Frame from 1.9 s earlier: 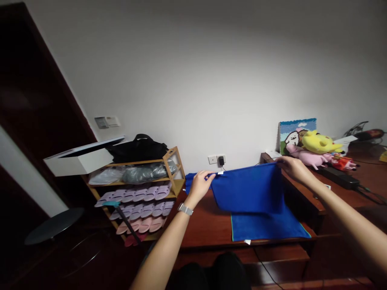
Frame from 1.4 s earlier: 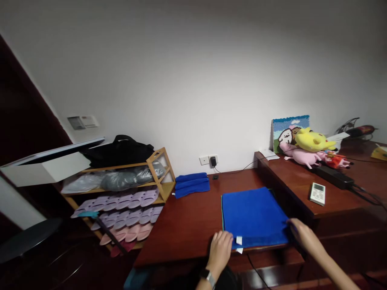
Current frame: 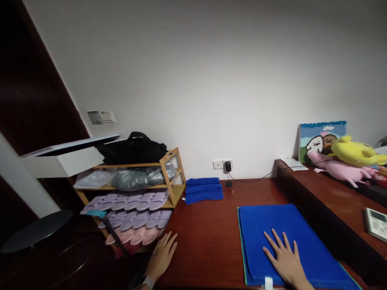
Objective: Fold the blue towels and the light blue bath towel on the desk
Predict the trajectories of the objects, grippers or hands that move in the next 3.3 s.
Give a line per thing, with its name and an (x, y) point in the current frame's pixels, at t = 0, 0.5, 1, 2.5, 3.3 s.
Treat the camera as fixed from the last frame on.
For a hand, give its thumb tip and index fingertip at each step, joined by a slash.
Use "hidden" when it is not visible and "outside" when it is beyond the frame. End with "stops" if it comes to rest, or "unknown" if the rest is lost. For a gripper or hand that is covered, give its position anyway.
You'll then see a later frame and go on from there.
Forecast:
blue towel: (284, 242) (268, 205) hidden (265, 194) (265, 194)
blue towel: (204, 194) (204, 194) (204, 194) (206, 243) (217, 284)
left hand: (176, 242)/(179, 233) (174, 242)/(177, 232) (174, 242)/(176, 233) (168, 246)/(176, 238) outside
right hand: (263, 247)/(264, 230) (254, 211)/(255, 201) unknown

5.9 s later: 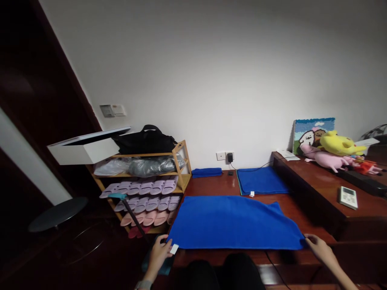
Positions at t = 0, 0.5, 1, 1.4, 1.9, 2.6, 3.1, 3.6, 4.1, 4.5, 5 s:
left hand: (171, 238)/(169, 237) (175, 242)/(178, 231) (180, 225)/(182, 219) (195, 204)/(194, 197) (196, 204)/(194, 197) (196, 205)/(193, 198) (195, 204)/(193, 197) stops
right hand: (305, 236)/(303, 237) (272, 205)/(270, 203) (268, 203)/(267, 197) (270, 206)/(270, 200) (272, 204)/(273, 197) (213, 205)/(214, 197) (269, 203)/(271, 198) (267, 203)/(267, 198) (225, 207)/(226, 199) (271, 204)/(273, 198) (273, 202)/(274, 196)

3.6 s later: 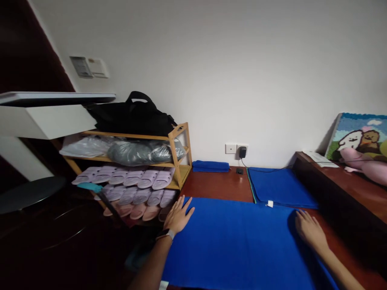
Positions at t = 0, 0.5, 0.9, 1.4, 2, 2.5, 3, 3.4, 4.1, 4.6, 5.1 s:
blue towel: (242, 242) (243, 244) (242, 243) (245, 243) (247, 243) (244, 243) (253, 245) (249, 243) (251, 243) (243, 239) (244, 239)
left hand: (193, 207)/(190, 197) (192, 207)/(190, 197) (191, 206)/(190, 196) (191, 206)/(188, 196) (191, 207)/(188, 197) (191, 206)/(187, 196) (197, 225)/(196, 210) (197, 231)/(196, 215) (197, 229)/(196, 214) (197, 227)/(197, 213) (188, 228)/(188, 218)
right hand: (290, 219)/(289, 211) (234, 218)/(235, 206) (294, 220)/(295, 210) (297, 218)/(297, 208) (237, 217)/(237, 205) (299, 219)/(298, 210) (226, 226)/(228, 209) (238, 232)/(241, 216) (263, 247)/(260, 226) (299, 267)/(294, 243) (335, 274)/(326, 251)

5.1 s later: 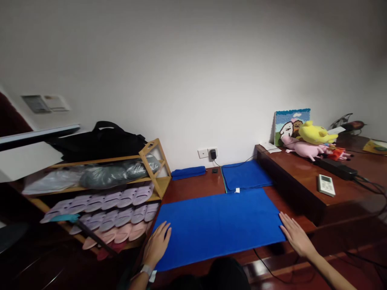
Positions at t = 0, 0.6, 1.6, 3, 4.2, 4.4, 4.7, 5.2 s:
blue towel: (218, 225) (222, 225) (218, 227) (219, 223) (225, 225) (224, 224) (204, 229) (187, 235)
left hand: (170, 230)/(170, 223) (166, 245)/(167, 231) (161, 245)/(164, 230) (254, 223)/(254, 214) unknown
right hand: (280, 228)/(277, 215) (256, 224)/(256, 210) (268, 210)/(267, 199) (265, 196)/(263, 190) (264, 188)/(264, 190) (260, 186)/(258, 187) (227, 174)/(226, 175) (174, 191)/(171, 190)

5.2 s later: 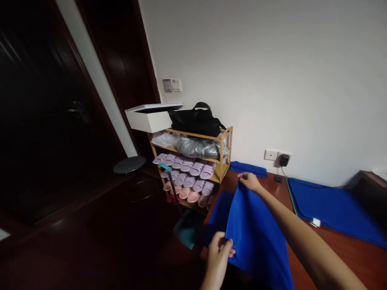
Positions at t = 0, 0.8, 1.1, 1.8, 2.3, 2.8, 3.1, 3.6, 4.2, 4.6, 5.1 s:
blue towel: (254, 234) (240, 232) (242, 233) (298, 257) outside (304, 244) (267, 230) (262, 229) (262, 232) (264, 236) (265, 237)
left hand: (234, 235)/(230, 239) (203, 244)/(206, 248) (202, 227)/(200, 234) (234, 188)/(228, 178) (256, 214)/(251, 206) (252, 188)/(248, 187) (241, 191)/(239, 193) (227, 192)/(228, 193) (219, 230)/(219, 236) (215, 241)/(217, 246) (265, 217)/(267, 213)
right hand: (240, 179)/(237, 178) (224, 194)/(222, 194) (238, 185)/(234, 184) outside/(359, 190) outside (364, 209)/(351, 202) (289, 196)/(284, 196) (270, 190)/(268, 188) (290, 230)/(284, 218) (290, 233)/(289, 221) (286, 219)/(289, 211)

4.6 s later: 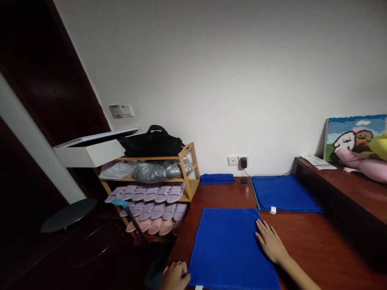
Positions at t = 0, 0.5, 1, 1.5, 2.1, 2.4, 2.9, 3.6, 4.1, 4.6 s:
blue towel: (233, 246) (235, 246) (236, 250) (235, 250) (232, 249) (235, 250) (237, 250) (232, 248) (230, 241) (225, 237)
left hand: (183, 274)/(185, 279) (231, 225)/(233, 221) (235, 218)/(232, 209) (215, 214)/(213, 206) (257, 221)/(253, 212) (228, 217)/(225, 208) (218, 214)/(214, 205) (242, 231)/(237, 218) (212, 224)/(208, 213) (257, 242)/(254, 228)
right hand: (255, 232)/(255, 221) (252, 220)/(254, 211) (254, 222)/(256, 212) (254, 222)/(257, 212) (255, 223)/(254, 213) (254, 221)/(256, 212) (255, 221)/(257, 212) (256, 234)/(258, 222) (251, 227)/(254, 217) (256, 242)/(255, 228)

